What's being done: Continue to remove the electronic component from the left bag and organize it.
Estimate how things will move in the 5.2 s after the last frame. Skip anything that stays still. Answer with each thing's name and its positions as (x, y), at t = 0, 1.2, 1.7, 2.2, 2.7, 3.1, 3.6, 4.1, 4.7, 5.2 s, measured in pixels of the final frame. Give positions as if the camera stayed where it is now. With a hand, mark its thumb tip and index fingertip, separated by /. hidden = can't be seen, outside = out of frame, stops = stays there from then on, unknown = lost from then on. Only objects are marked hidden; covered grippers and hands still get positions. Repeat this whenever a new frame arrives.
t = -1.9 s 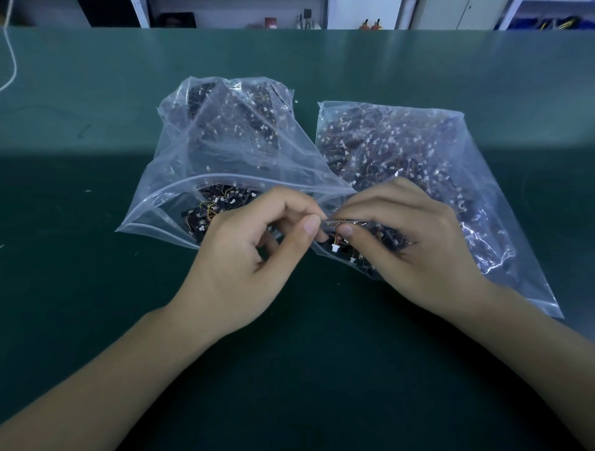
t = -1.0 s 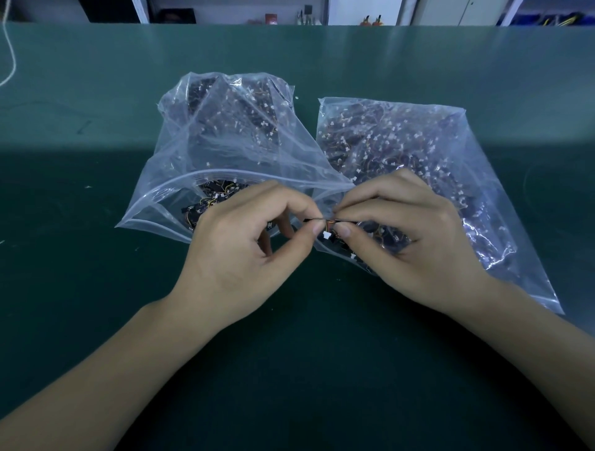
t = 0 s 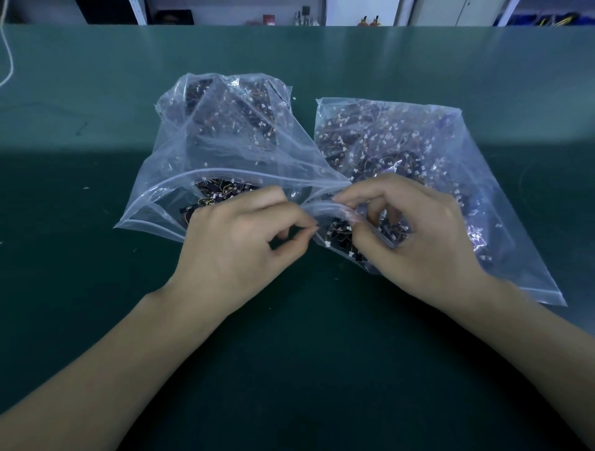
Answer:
small black circuit strip with wires and white plug: hidden (263, 219) (291, 211) (323, 226) (327, 225) (326, 226) (323, 218) (330, 241) hidden hidden
left hand: (302, 220)/(304, 227) (267, 222)/(261, 222) (283, 207)/(280, 210) (306, 222)/(310, 212) (313, 224)/(320, 209) (312, 225)/(319, 209) (302, 223)/(313, 211) (303, 226)/(326, 231) (322, 254)/(345, 239) (255, 214)/(247, 212)
right hand: (359, 216)/(342, 200) (357, 220)/(338, 214) (330, 232)/(334, 198) (337, 221)/(337, 224) (340, 215)/(344, 225) (339, 217)/(341, 226) (335, 221)/(336, 216) (357, 205)/(351, 189) (351, 213)/(343, 198) (350, 214)/(346, 197)

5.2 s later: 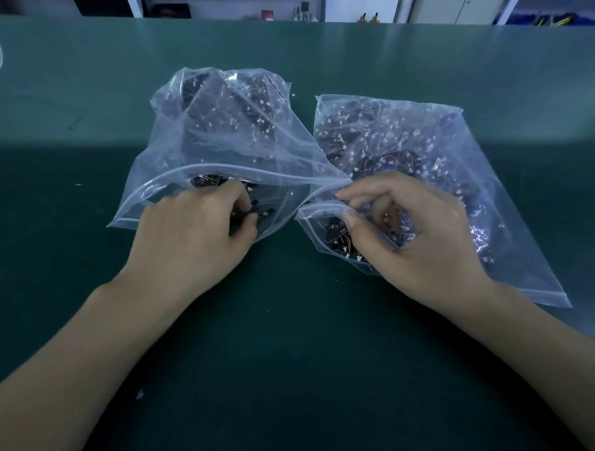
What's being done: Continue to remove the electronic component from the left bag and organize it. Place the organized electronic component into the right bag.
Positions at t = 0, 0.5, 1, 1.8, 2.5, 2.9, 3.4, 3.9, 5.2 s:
small black circuit strip with wires and white plug: hidden (257, 225) (285, 201) (324, 209) (324, 215) (325, 215) (323, 219) (323, 221) (325, 231)
left hand: (253, 213)/(245, 212) (249, 221)/(246, 226) (269, 202)/(267, 207) (305, 211)/(294, 211) (302, 211)/(297, 215) (302, 212)/(297, 216) (303, 218)/(298, 222) (302, 218)/(299, 222) (297, 216)/(293, 234)
right hand: (351, 214)/(347, 197) (349, 216)/(344, 210) (351, 211)/(344, 199) (352, 208)/(352, 208) (347, 215)/(348, 215) (348, 214)/(349, 215) (345, 217)/(347, 219) (343, 220)/(346, 221) (350, 221)/(338, 213)

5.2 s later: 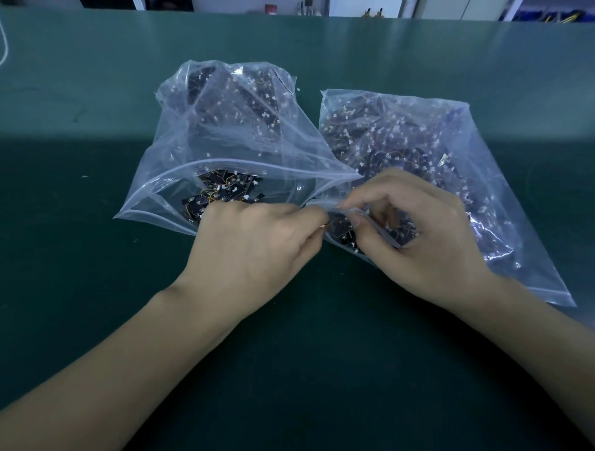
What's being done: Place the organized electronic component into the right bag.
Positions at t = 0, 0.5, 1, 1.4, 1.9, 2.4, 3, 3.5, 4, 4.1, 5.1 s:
small black circuit strip with wires and white plug: hidden hidden hidden hidden (289, 203) (335, 211) (338, 209) (342, 218) (342, 208) (347, 219) (338, 206)
small black circuit strip with wires and white plug: hidden hidden hidden hidden hidden hidden hidden hidden (363, 208) (359, 209) (388, 170)
left hand: (305, 209)/(300, 227) (297, 260)/(304, 256) (259, 195)/(256, 216) (250, 203)/(246, 191) (283, 199)/(285, 192) (317, 211)/(319, 203) (320, 214)/(321, 196) (328, 220)/(326, 185) (331, 212)/(327, 206) (332, 224)/(331, 223) (319, 214)/(320, 203)
right hand: (357, 215)/(346, 206) (353, 220)/(340, 214) (359, 213)/(348, 209) (359, 214)/(349, 210) (348, 226)/(346, 211) (336, 233)/(337, 208) (351, 213)/(348, 215) (342, 223)/(349, 220) (347, 214)/(354, 213) (348, 216)/(355, 215) (371, 183)/(366, 159)

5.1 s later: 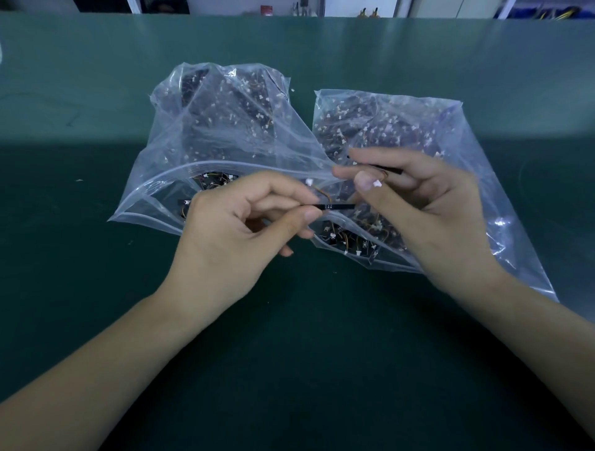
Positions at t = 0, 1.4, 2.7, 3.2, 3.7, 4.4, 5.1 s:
small black circuit strip with wires and white plug: (328, 206) (327, 205) (335, 248) hidden hidden hidden hidden
small black circuit strip with wires and white plug: (377, 168) (375, 186) (382, 191) (376, 194) (371, 202) (380, 196) (326, 211)
left hand: (310, 213)/(310, 202) (313, 212)/(310, 212) (324, 243)/(326, 242) (285, 249)/(297, 249) (314, 245)/(309, 249) (346, 229)/(299, 236) (313, 204)/(317, 200)
right hand: (361, 182)/(356, 158) (341, 204)/(351, 191) (355, 188)/(342, 182) (350, 192)/(337, 189) (345, 200)/(330, 198) (354, 189)/(334, 178) (340, 215)/(328, 167)

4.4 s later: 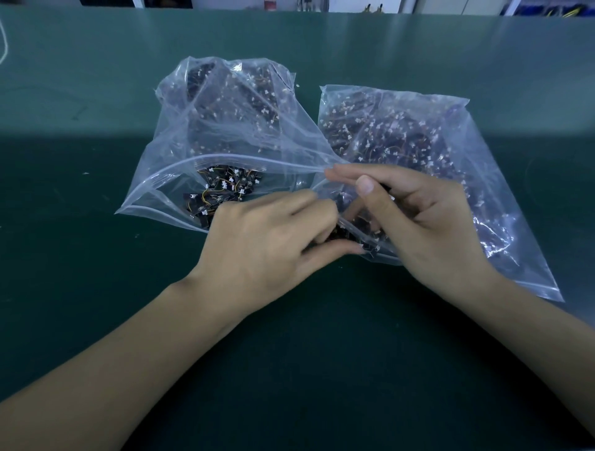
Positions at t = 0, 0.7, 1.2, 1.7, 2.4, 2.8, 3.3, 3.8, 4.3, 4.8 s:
small black circuit strip with wires and white plug: (387, 191) (333, 206) (337, 193) (338, 195) (338, 197) (338, 196) (332, 215) (338, 224) hidden hidden
left hand: (353, 223)/(306, 230) (320, 198)/(323, 195) (312, 191)/(307, 194) (314, 195)/(311, 205) (317, 198)/(312, 210) (315, 195)/(314, 204) (308, 212)/(308, 217) (333, 221)/(318, 231) (261, 185)/(239, 190) (260, 181)/(253, 190)
right hand: (362, 183)/(341, 173) (347, 210)/(335, 161) (350, 196)/(348, 187) (351, 197)/(346, 195) (351, 200)/(346, 203) (352, 197)/(347, 199) (356, 212)/(356, 183) (352, 212)/(348, 189) stops

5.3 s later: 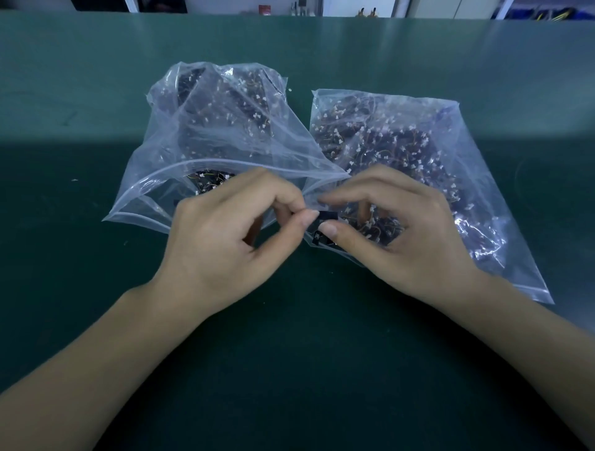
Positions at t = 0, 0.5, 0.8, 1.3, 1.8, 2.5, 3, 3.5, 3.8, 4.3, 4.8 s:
small black circuit strip with wires and white plug: (318, 215) (319, 199) (322, 203) (321, 203) (320, 205) (320, 207) (320, 203) (316, 208) (323, 221) hidden hidden
left hand: (299, 197)/(288, 211) (287, 200)/(291, 197) (296, 199)/(291, 206) (295, 198)/(290, 207) (295, 200)/(294, 207) (294, 203)/(294, 209) (293, 199)/(297, 202) (292, 203)/(292, 209) (299, 217)/(299, 226) (321, 218)/(319, 227) (262, 196)/(246, 195)
right hand: (329, 221)/(331, 199) (344, 201)/(340, 198) (340, 207)/(336, 204) (339, 207)/(339, 204) (336, 209)/(337, 206) (336, 213)/(337, 211) (336, 211)/(329, 199) (348, 220)/(331, 195) (349, 207)/(339, 191) (343, 212)/(333, 199) (345, 211)/(335, 198)

